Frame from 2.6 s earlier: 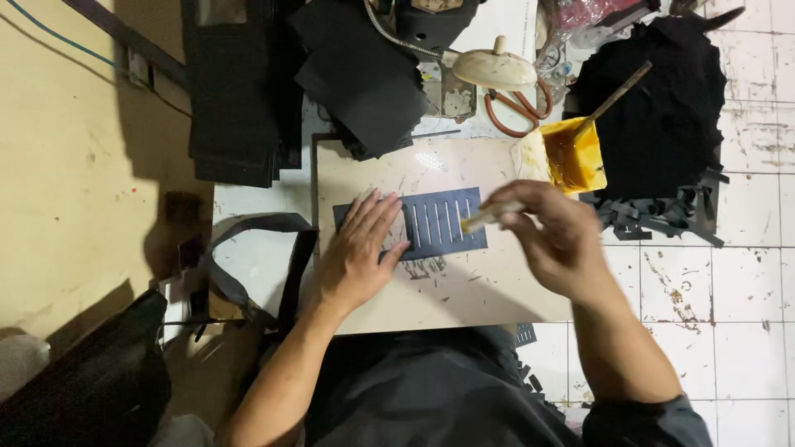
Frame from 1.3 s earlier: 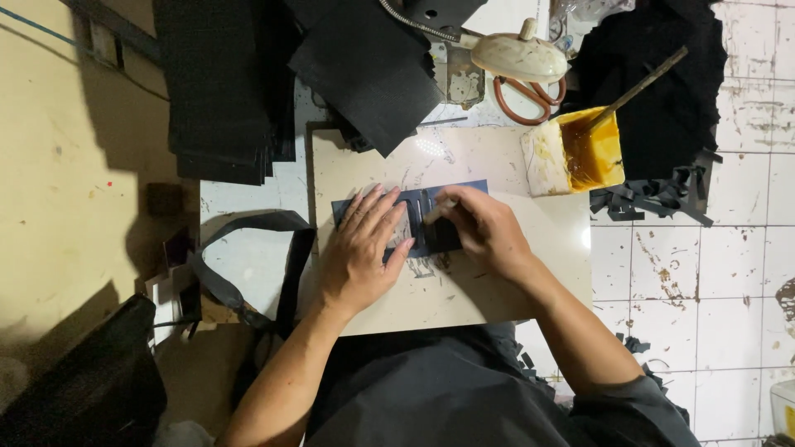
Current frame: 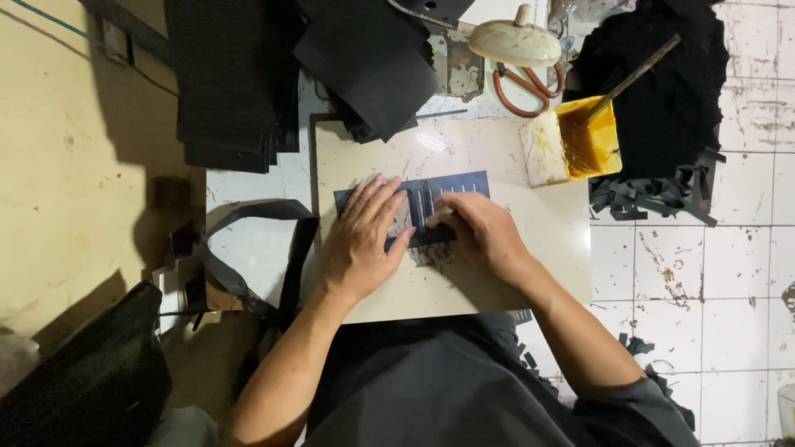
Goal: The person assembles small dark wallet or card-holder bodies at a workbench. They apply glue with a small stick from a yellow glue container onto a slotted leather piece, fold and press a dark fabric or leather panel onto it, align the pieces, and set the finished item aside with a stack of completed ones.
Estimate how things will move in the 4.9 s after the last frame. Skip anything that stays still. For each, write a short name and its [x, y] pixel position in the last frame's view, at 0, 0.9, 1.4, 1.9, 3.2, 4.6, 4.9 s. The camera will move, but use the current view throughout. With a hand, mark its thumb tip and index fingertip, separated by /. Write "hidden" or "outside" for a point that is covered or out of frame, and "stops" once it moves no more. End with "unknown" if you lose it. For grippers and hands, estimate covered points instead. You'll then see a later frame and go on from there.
small white glue stick: [440, 216] [435, 242] [588, 179] [591, 181] [474, 226] [593, 226] [590, 163]
slotted dark leather piece with window: [415, 212] [408, 217] [418, 239] [429, 234] [434, 228] [445, 219] [449, 220]
left hand: [415, 228]/[406, 192] [406, 234]/[400, 180] [410, 245]/[405, 209] [410, 197]/[396, 197] [410, 194]/[399, 203] [415, 193]/[406, 198] [418, 193]/[408, 195]
right hand: [449, 215]/[438, 201] [443, 239]/[433, 233] [591, 181]/[595, 165] [593, 184]/[593, 165] [476, 223]/[473, 214] [606, 223]/[606, 207] [592, 167]/[595, 154]

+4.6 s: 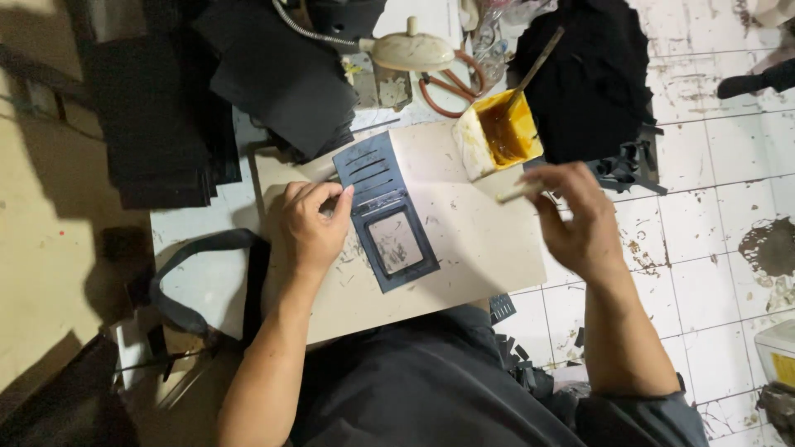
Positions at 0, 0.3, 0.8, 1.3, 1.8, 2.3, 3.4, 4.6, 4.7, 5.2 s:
small white glue stick: [518, 192] [507, 136] [511, 136] [400, 213] [366, 187] [369, 217] [455, 227] [428, 213] [426, 212] [427, 232]
slotted dark leather piece with window: [384, 211] [388, 212] [387, 210] [393, 201] [387, 198] [383, 193] [351, 236] [350, 244] stops
left hand: [351, 191]/[343, 197] [353, 191]/[344, 195] [354, 188]/[345, 191] [362, 180]/[351, 181] [360, 181]/[349, 181] [355, 179]/[345, 184] [312, 253]/[309, 255] [361, 265]/[345, 245] [399, 253]/[396, 241] [405, 251]/[401, 237]
right hand: [530, 188]/[525, 173] [509, 139]/[508, 126] [512, 134]/[510, 116] [404, 209]/[394, 203] [367, 188]/[358, 181] [373, 219]/[357, 205] [458, 225]/[454, 213] [429, 214]/[423, 201] [428, 214]/[423, 201] [432, 234]/[419, 223]

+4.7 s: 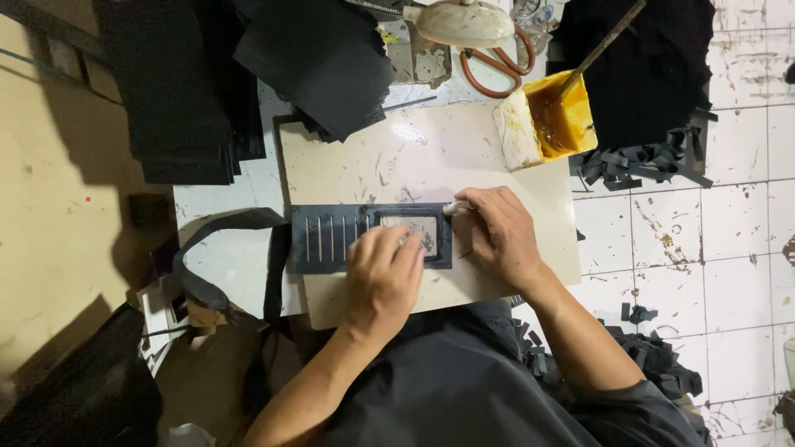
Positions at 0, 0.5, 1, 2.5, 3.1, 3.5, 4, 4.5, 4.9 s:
small white glue stick: [457, 206] [457, 226] [469, 253] [455, 239] [451, 257] [483, 257] [438, 195] [471, 175] [465, 131]
slotted dark leather piece with window: [369, 236] [370, 237] [367, 238] [367, 238] [365, 238] [364, 239] [364, 241] [401, 215] [398, 210]
left hand: [423, 246]/[422, 233] [430, 243]/[427, 228] [430, 243]/[425, 227] [431, 242]/[425, 228] [429, 241]/[424, 228] [425, 242]/[420, 228] [339, 271]/[321, 247] [362, 189]/[383, 167] [386, 108]/[351, 67]
right hand: [460, 208]/[455, 194] [462, 230]/[449, 218] [471, 250]/[464, 242] [452, 236]/[443, 222] [450, 252]/[441, 242] [491, 250]/[485, 243] [451, 188]/[449, 178] [482, 182]/[474, 172] [454, 159]/[454, 131]

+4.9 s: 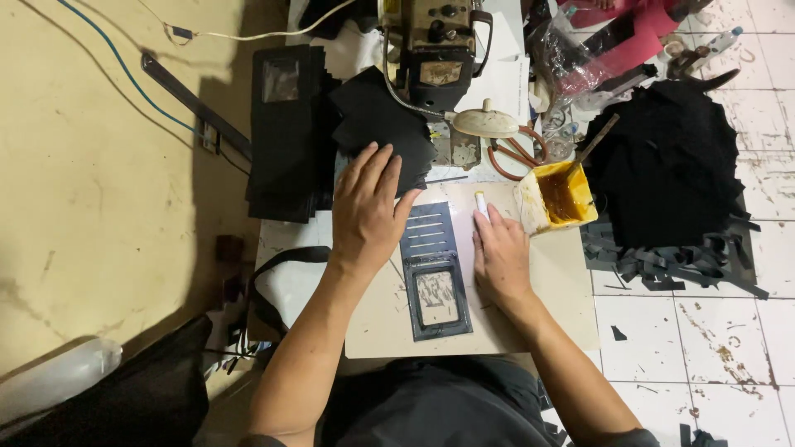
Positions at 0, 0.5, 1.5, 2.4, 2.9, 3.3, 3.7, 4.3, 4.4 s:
black rectangular lining panel: hidden [385, 146] [432, 259] [476, 254] [432, 336] [433, 318] stops
black rectangular lining panel: [383, 129] [384, 143] [429, 258] [390, 160] [362, 167] stops
left hand: [422, 187]/[399, 159] [389, 185]/[393, 170] [455, 310]/[439, 270] [381, 172]/[365, 155] [424, 344]/[431, 329] [416, 320]/[410, 331] [415, 311]/[404, 325] stops
right hand: [473, 231]/[474, 209] [474, 236]/[461, 225] [435, 299]/[436, 282] [498, 255]/[497, 260] [490, 327]/[477, 311] [453, 298]/[460, 308] [452, 288]/[464, 300] stops

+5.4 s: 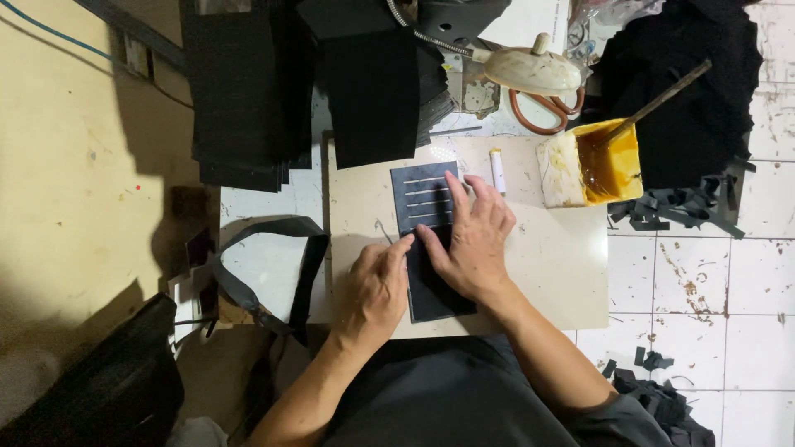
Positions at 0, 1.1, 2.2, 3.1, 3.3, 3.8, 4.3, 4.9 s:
slotted dark leather piece with window: [432, 227] [432, 227] [432, 227] [435, 245] [434, 241] [440, 248] [594, 296] [639, 288]
black rectangular lining panel: [439, 274] [430, 266] [426, 259] [441, 284] [442, 281] [439, 284] [553, 312] [600, 280]
left hand: [402, 260]/[411, 237] [470, 325]/[454, 253] [359, 315]/[347, 325] [410, 274]/[413, 255] [413, 270]/[416, 250] [417, 223]/[369, 181] [505, 243]/[502, 202] [475, 219]/[476, 198]
right hand: [417, 229]/[446, 172] [443, 223]/[461, 159] [361, 300]/[365, 237] [434, 228]/[472, 168] [421, 236]/[450, 177] [469, 253]/[472, 214] [573, 299]/[605, 270] [636, 291]/[654, 296]

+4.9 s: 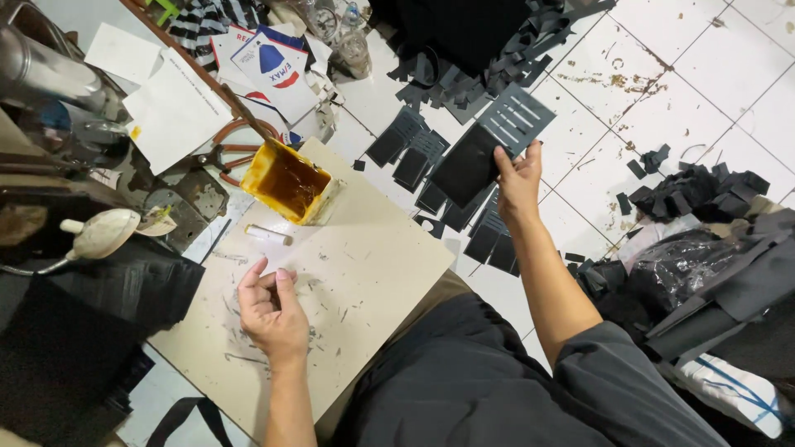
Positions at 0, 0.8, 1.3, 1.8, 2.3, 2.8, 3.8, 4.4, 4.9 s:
small white glue stick: [268, 235] [268, 235] [295, 203] [301, 258] [288, 153] [289, 168] [274, 248] [281, 283] [287, 289]
slotted dark leather piece with window: outside outside outside [41, 325] [25, 341] outside [279, 331] [279, 334] [273, 335]
left hand: [281, 272]/[264, 261] [272, 274]/[265, 268] [147, 368]/[104, 387] [93, 324]/[64, 358] [78, 351]/[30, 388] [3, 439]/outside [331, 331]/[264, 307] [309, 327]/[265, 307] [303, 327]/[260, 308]
right hand: [498, 146]/[518, 131] [353, 224]/[344, 204] [300, 213]/[291, 198] [303, 262]/[296, 253] [296, 153]/[280, 142] [289, 169]/[274, 160] [305, 225]/[274, 202] [283, 281]/[268, 279] [287, 284]/[272, 287]

